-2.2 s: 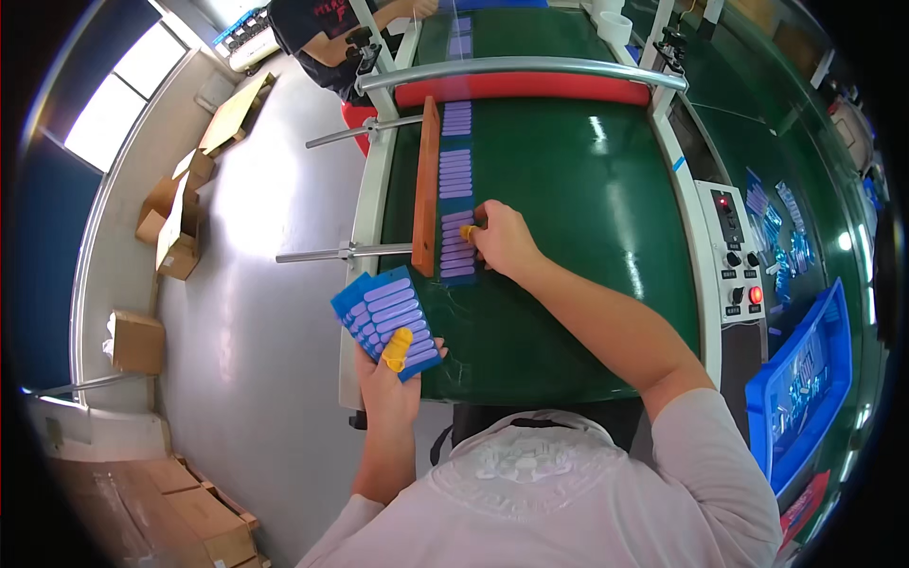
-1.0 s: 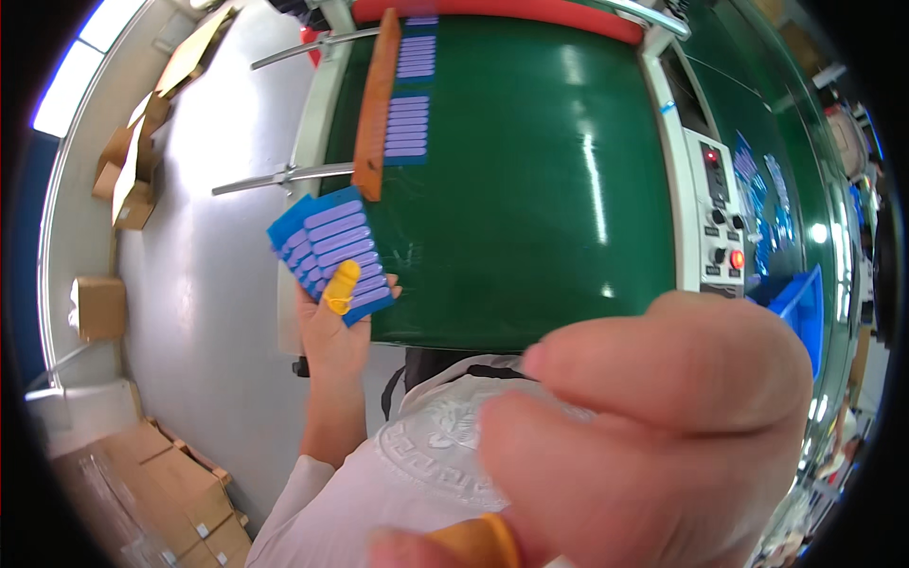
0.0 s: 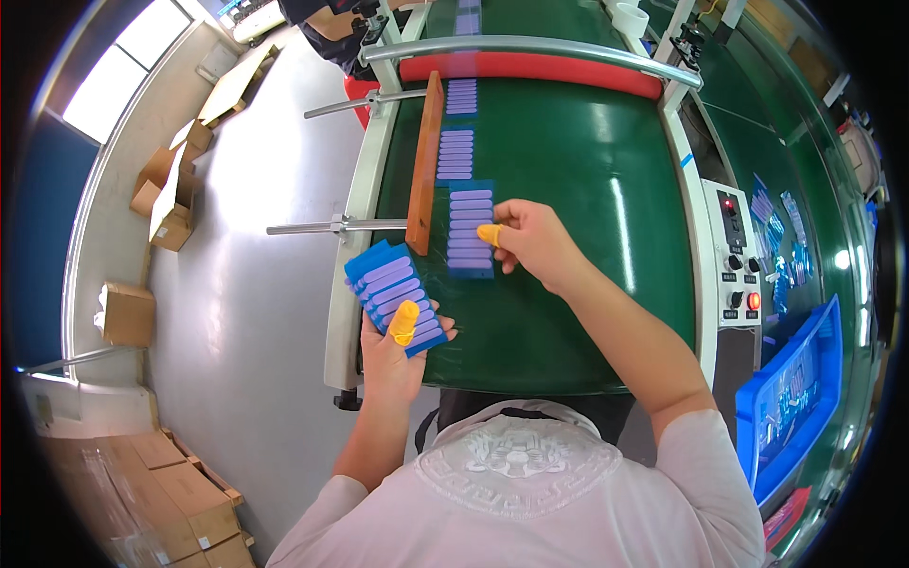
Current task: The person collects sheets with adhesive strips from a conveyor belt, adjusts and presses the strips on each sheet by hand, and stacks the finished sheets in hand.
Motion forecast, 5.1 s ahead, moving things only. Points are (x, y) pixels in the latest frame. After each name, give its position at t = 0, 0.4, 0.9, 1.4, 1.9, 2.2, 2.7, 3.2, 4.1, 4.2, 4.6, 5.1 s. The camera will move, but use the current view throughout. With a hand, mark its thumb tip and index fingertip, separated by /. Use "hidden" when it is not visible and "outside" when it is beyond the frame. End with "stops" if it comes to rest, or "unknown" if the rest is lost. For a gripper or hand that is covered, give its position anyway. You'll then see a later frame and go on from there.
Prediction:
stack of blue sheets with purple strips: (395, 297) (397, 305) (411, 289) (404, 294) (377, 301) (380, 299) (382, 300) (404, 293) (376, 301) (378, 302) (386, 301) (390, 296)
blue sheet with purple strips: (470, 229) (451, 223) (468, 154) stops
blue sheet with purple strips: hidden hidden (432, 296) (461, 272) (455, 255) (452, 244) (452, 224) (467, 86) stops
blue sheet with purple strips: hidden hidden hidden hidden hidden hidden hidden (446, 295) (455, 251) (454, 249) (452, 237) (461, 143)
left hand: (407, 307)/(401, 288) (376, 307)/(408, 298) (412, 294)/(424, 273) (407, 303)/(400, 278) (381, 309)/(365, 288) (384, 304)/(369, 286) (386, 307)/(371, 287) (420, 305)/(400, 278) (381, 304)/(382, 292) (380, 303)/(385, 293) (384, 304)/(392, 293) (390, 299)/(398, 289)
right hand: (481, 230)/(483, 227) (457, 221)/(473, 199) (449, 289)/(457, 292) (477, 261)/(476, 266) (465, 238)/(469, 234) (461, 230)/(474, 214) (462, 210)/(479, 189) (446, 285)/(460, 290) (456, 236)/(471, 219) (457, 236)/(472, 217) (455, 224)/(471, 203) (451, 238)/(461, 222)

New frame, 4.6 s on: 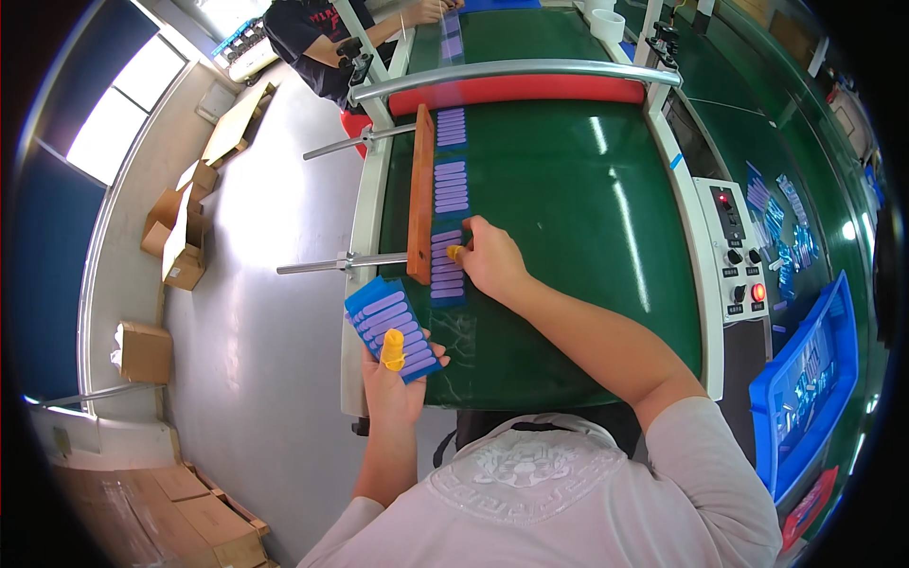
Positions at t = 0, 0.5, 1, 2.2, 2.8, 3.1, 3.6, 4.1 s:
stack of blue sheets with purple strips: (392, 329) (396, 325) (421, 316) (392, 318) (380, 325) (384, 327) (386, 325) (407, 317)
blue sheet with purple strips: (447, 266) (441, 179) stops
blue sheet with purple strips: hidden hidden (436, 315) (453, 282) (449, 251) (449, 240) (445, 224) (431, 162)
left hand: (390, 333)/(398, 321) (396, 328)/(403, 317) (421, 321)/(432, 298) (406, 323)/(399, 309) (390, 330)/(384, 318) (393, 332)/(386, 319) (395, 332)/(388, 317) (423, 321)/(418, 303)
right hand: (454, 251)/(468, 229) (450, 266)/(458, 249) (454, 303)/(457, 306) (470, 259)/(473, 266) (463, 232)/(471, 233) (462, 222)/(474, 213) (459, 215)/(470, 202) (458, 306)/(455, 303)

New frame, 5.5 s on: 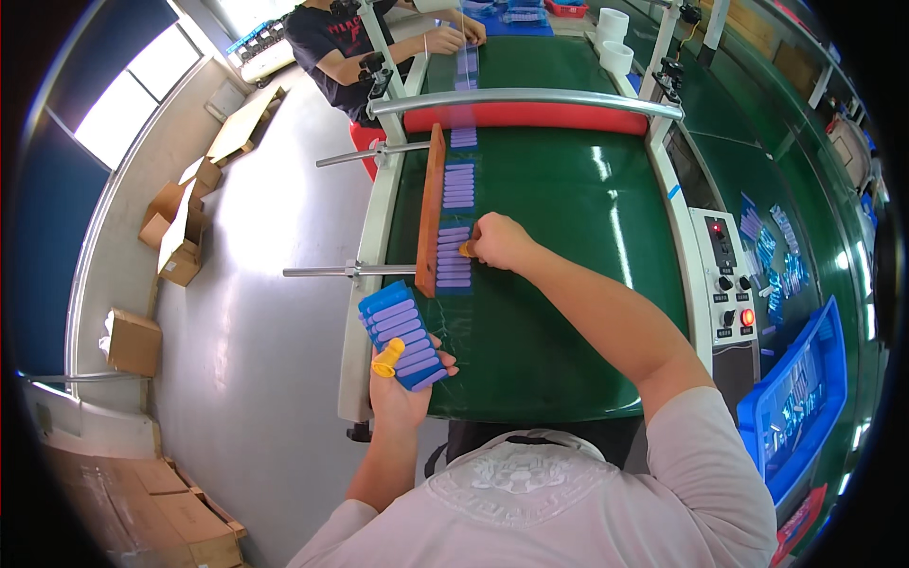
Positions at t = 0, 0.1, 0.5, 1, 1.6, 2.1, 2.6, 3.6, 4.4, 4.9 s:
stack of blue sheets with purple strips: (402, 335) (403, 336) (413, 326) (393, 330) (388, 331) (389, 333) (390, 335) (387, 333) (322, 343) (321, 345)
blue sheet with purple strips: (454, 258) (455, 258) (458, 141) stops
blue sheet with purple strips: hidden hidden (434, 331) (467, 304) (456, 281) (454, 262) (449, 184) stops
purple adhesive strip: hidden hidden (448, 379) (474, 343) (456, 319) (458, 300) (456, 282) (460, 250) (466, 225) (469, 215)
left hand: (390, 340)/(414, 329) (392, 341)/(412, 330) (429, 337)/(421, 313) (407, 334)/(405, 326) (401, 338)/(399, 330) (402, 339)/(401, 332) (403, 337)/(401, 331) (400, 336)/(400, 330) (332, 343)/(331, 341) (336, 347)/(335, 346)
right hand: (465, 251)/(475, 251) (467, 250)/(482, 247) (463, 318)/(462, 318) (478, 276)/(489, 286) (468, 264)/(470, 272) (466, 250)/(475, 255) (476, 284)/(473, 274) (479, 250)/(478, 245) (482, 231)/(484, 227) (484, 223)/(484, 215)

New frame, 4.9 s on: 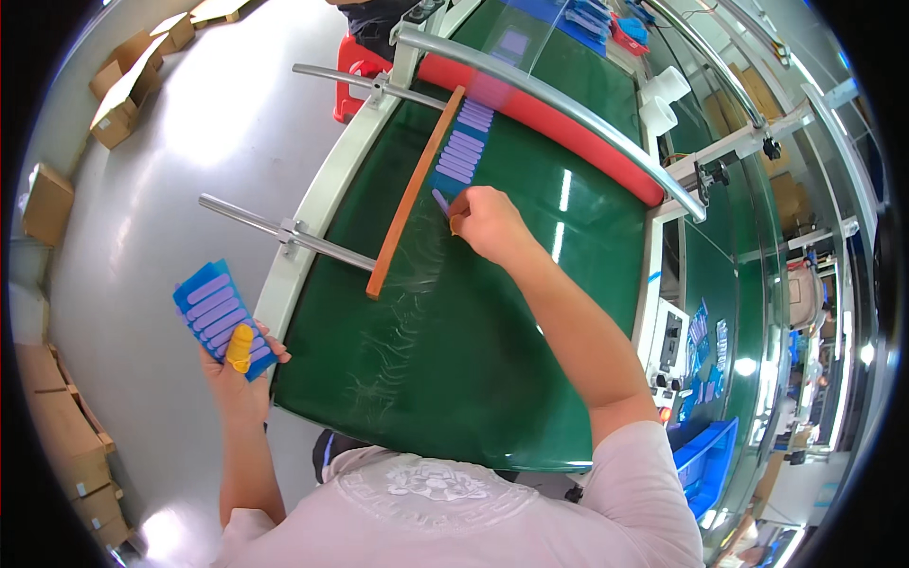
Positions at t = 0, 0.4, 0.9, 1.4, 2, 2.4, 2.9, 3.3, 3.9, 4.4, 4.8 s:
stack of blue sheets with purple strips: (224, 318) (223, 322) (223, 318) (224, 321) (224, 319) (225, 318) (225, 316) (316, 340) (374, 336) (319, 341) (316, 344)
blue sheet with purple strips: (459, 156) (459, 156) (459, 156) (459, 156) (450, 159) (450, 161) (455, 161) (500, 165) stops
blue sheet with purple strips: hidden hidden hidden hidden hidden hidden hidden hidden (447, 417) (469, 224) (446, 196)
left hand: (243, 327)/(241, 321) (239, 334)/(242, 324) (240, 330)/(241, 319) (241, 331)/(245, 321) (240, 328)/(246, 319) (241, 329)/(245, 319) (242, 327)/(243, 315) (343, 365)/(340, 342) (382, 344)/(397, 316) (320, 351)/(328, 326) (319, 355)/(324, 331)
right hand: (460, 223)/(462, 213) (457, 213)/(460, 205) (452, 212)/(462, 213) (447, 209)/(462, 208) (477, 178)/(465, 172) (471, 176)/(458, 171) (479, 172)/(470, 165) (450, 350)/(445, 343) (442, 336)/(437, 335) (478, 201)/(478, 206) (452, 176)/(455, 182)

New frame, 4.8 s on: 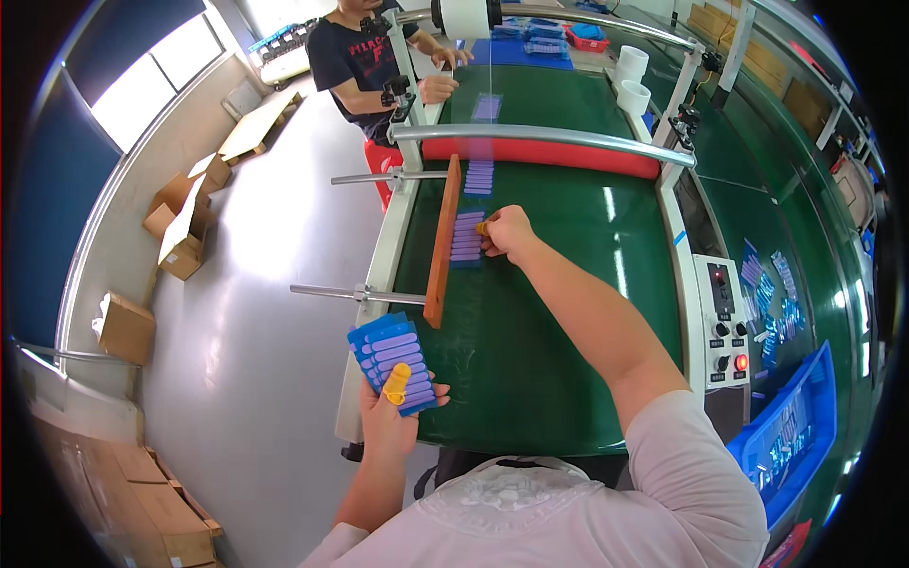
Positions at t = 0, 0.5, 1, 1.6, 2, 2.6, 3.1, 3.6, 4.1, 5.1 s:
stack of blue sheets with purple strips: (393, 364) (415, 350) (402, 358) (406, 360) (410, 355) (392, 367) (392, 368) (393, 368) (400, 366) (409, 364)
blue sheet with purple strips: hidden (422, 353) (478, 292) (463, 269) (467, 224) stops
blue sheet with purple strips: hidden hidden hidden hidden (428, 356) (471, 302) (460, 295) (462, 279) (470, 237) (470, 237)
left hand: (396, 370)/(399, 355) (423, 351)/(422, 340) (413, 365)/(411, 353) (394, 366)/(415, 353) (434, 365)/(427, 342) (406, 373)/(405, 365) (405, 373)/(404, 364) (403, 374)/(403, 364) (418, 372)/(413, 362) (410, 367)/(417, 358)
right hand: (476, 224)/(481, 228) (462, 332)/(459, 332) (497, 275)/(497, 280) (487, 251)/(496, 250) (460, 349)/(460, 354) (485, 289)/(485, 293) (470, 284)/(473, 287) (484, 277)/(493, 265) (455, 326)/(452, 323) (485, 293)/(485, 298)

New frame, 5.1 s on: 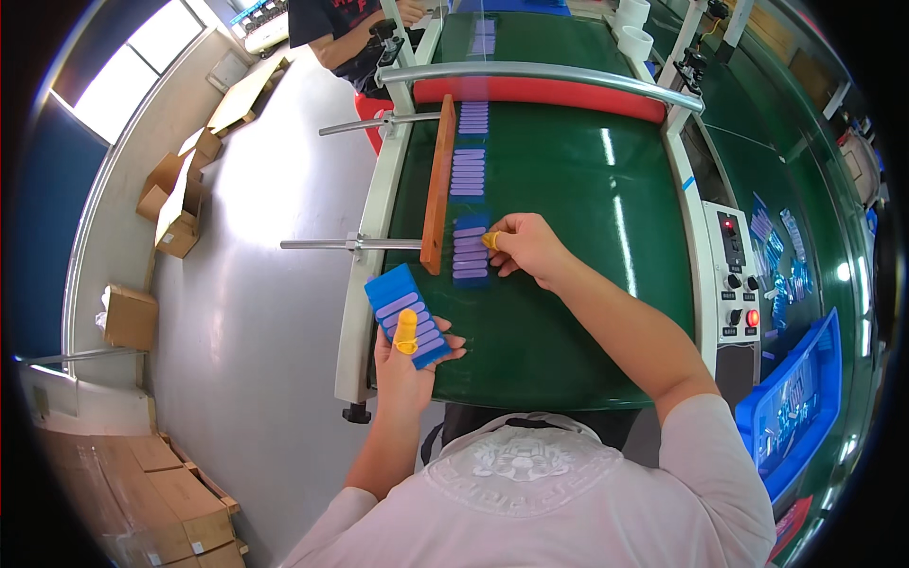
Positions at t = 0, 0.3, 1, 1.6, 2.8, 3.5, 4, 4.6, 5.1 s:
stack of blue sheets with purple strips: (408, 315) (395, 320) (403, 287) (415, 289) (418, 291) (419, 294) (432, 295) (453, 291) (448, 292)
blue sheet with purple strips: (472, 250) (480, 243) (473, 299) (487, 299) (488, 305) (496, 296) (512, 313) (526, 317) (521, 315)
left hand: (408, 318)/(416, 308) (398, 324)/(404, 313) (453, 309)/(421, 278) (460, 311)/(430, 281) (466, 315)/(435, 286) (476, 312)/(435, 286) (487, 317)/(455, 292) (503, 318)/(472, 293) (500, 316)/(469, 293)
right hand: (487, 236)/(487, 242) (501, 231)/(501, 236) (504, 298)/(498, 298) (513, 289)/(504, 291) (516, 295)/(509, 279) (525, 299)/(527, 271) (552, 282)/(531, 275) (569, 286)/(559, 280) (593, 278)/(585, 270)

